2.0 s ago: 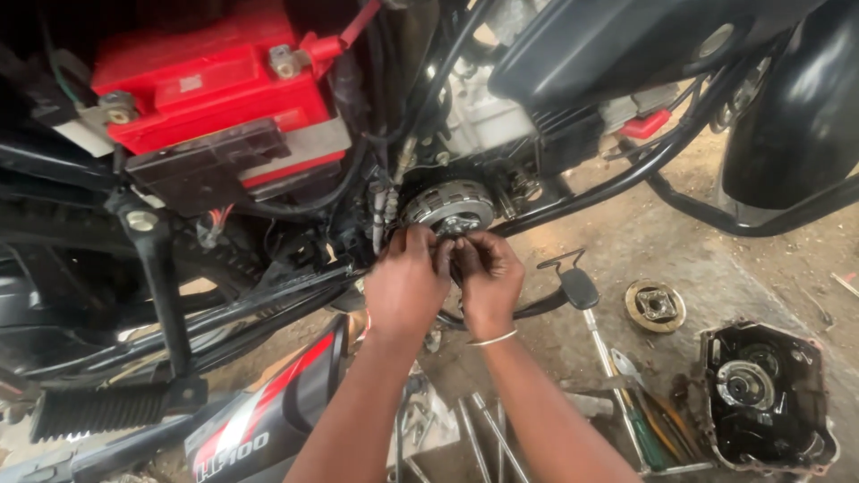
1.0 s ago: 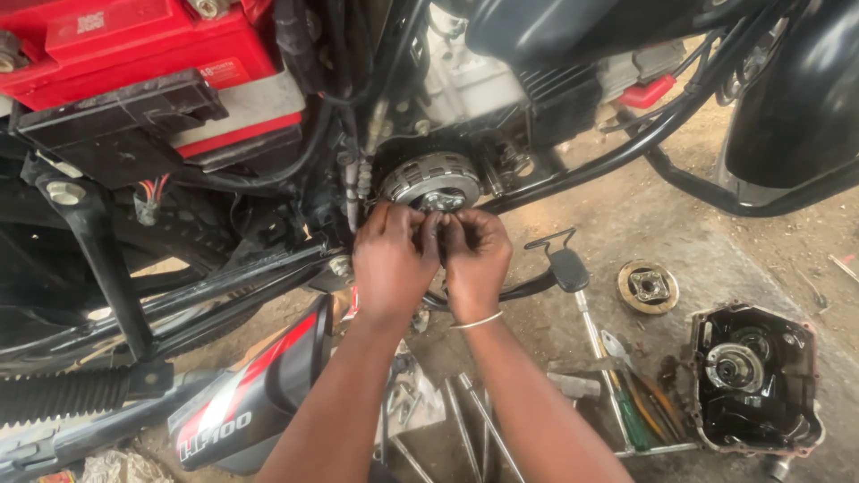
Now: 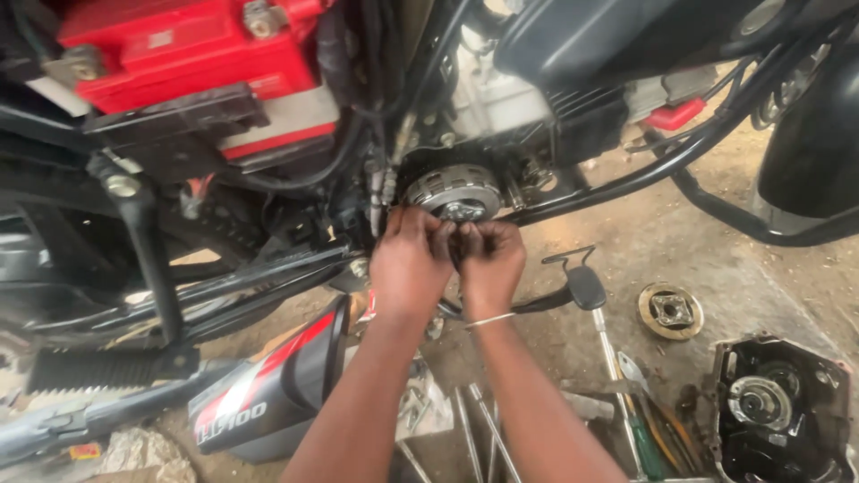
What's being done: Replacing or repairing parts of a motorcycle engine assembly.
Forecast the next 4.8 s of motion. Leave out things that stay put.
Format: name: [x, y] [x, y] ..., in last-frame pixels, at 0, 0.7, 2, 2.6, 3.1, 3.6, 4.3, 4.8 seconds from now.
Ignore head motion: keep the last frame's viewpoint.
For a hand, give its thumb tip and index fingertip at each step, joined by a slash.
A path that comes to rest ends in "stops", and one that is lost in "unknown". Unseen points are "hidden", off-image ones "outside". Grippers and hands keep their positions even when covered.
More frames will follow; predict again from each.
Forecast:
T-handle socket wrench: [505, 447] [505, 447] [505, 447] [505, 447] [522, 435] outside outside [621, 464]
left hand: [443, 225]/[431, 225] [436, 223]/[423, 223] [427, 213]/[399, 199] [454, 178]/[428, 161] unknown
right hand: [466, 226]/[474, 230] [457, 221]/[467, 231] [449, 222]/[458, 234] [511, 410]/[502, 402] [538, 466]/[530, 462] outside outside [595, 446]/[590, 411]

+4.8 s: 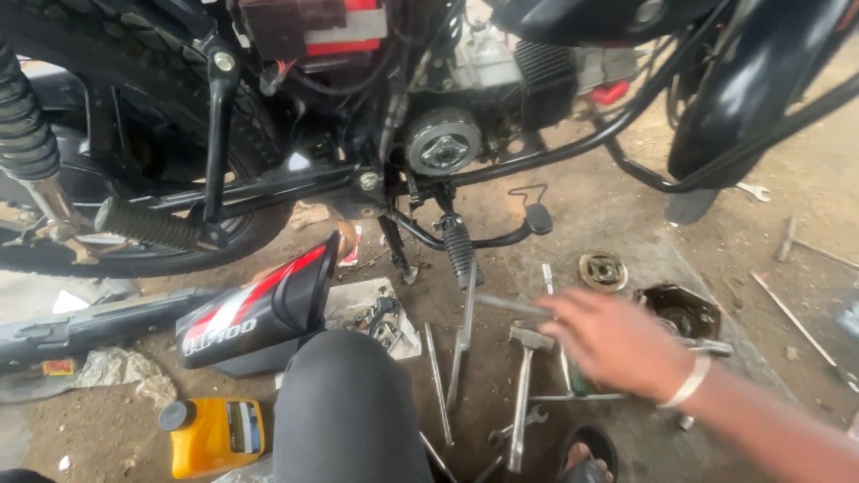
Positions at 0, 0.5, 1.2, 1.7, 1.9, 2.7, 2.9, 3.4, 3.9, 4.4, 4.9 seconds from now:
T-handle socket wrench: [570, 319] [536, 181] [481, 142] [505, 160] [515, 161] [521, 168] [521, 168] [514, 180] [509, 179] [517, 165] [520, 162]
right hand: [552, 332]/[550, 314] [551, 225]/[565, 206] [522, 218]/[542, 198] [535, 215]/[556, 206] [543, 216]/[558, 204] [541, 218]/[558, 211] [543, 232]/[554, 215] [529, 237]/[548, 227] [533, 228]/[546, 217] [536, 219]/[553, 212] [525, 229]/[547, 216]

